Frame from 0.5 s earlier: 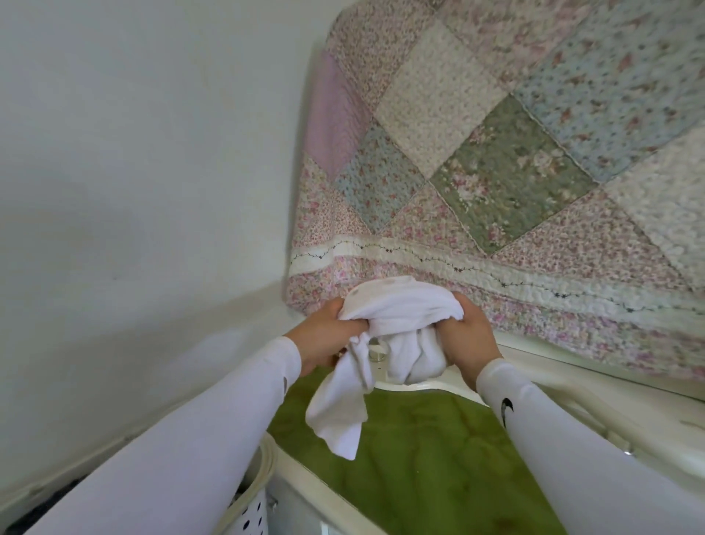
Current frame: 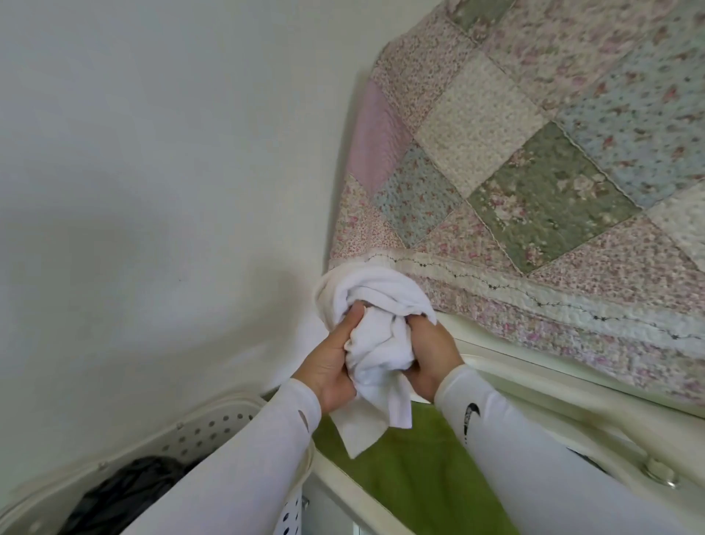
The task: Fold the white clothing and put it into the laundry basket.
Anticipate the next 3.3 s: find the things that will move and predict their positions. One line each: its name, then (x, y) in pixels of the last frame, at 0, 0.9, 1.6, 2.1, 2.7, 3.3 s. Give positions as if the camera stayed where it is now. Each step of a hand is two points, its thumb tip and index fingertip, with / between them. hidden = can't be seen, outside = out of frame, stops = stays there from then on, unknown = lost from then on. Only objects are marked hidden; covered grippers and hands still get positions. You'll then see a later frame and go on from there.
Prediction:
white garment: (377, 334) (271, 307) (213, 382) (209, 474) (224, 488) (214, 508)
left hand: (367, 305)/(393, 324) (274, 296)/(277, 296) (220, 402)/(207, 373) (205, 482)/(181, 494) (212, 471)/(209, 433) (207, 503)/(202, 460)
right hand: (400, 311)/(387, 310) (347, 341)/(307, 360) (238, 350)/(218, 378) (223, 421)/(221, 465) (213, 470)/(243, 446) (210, 528)/(239, 458)

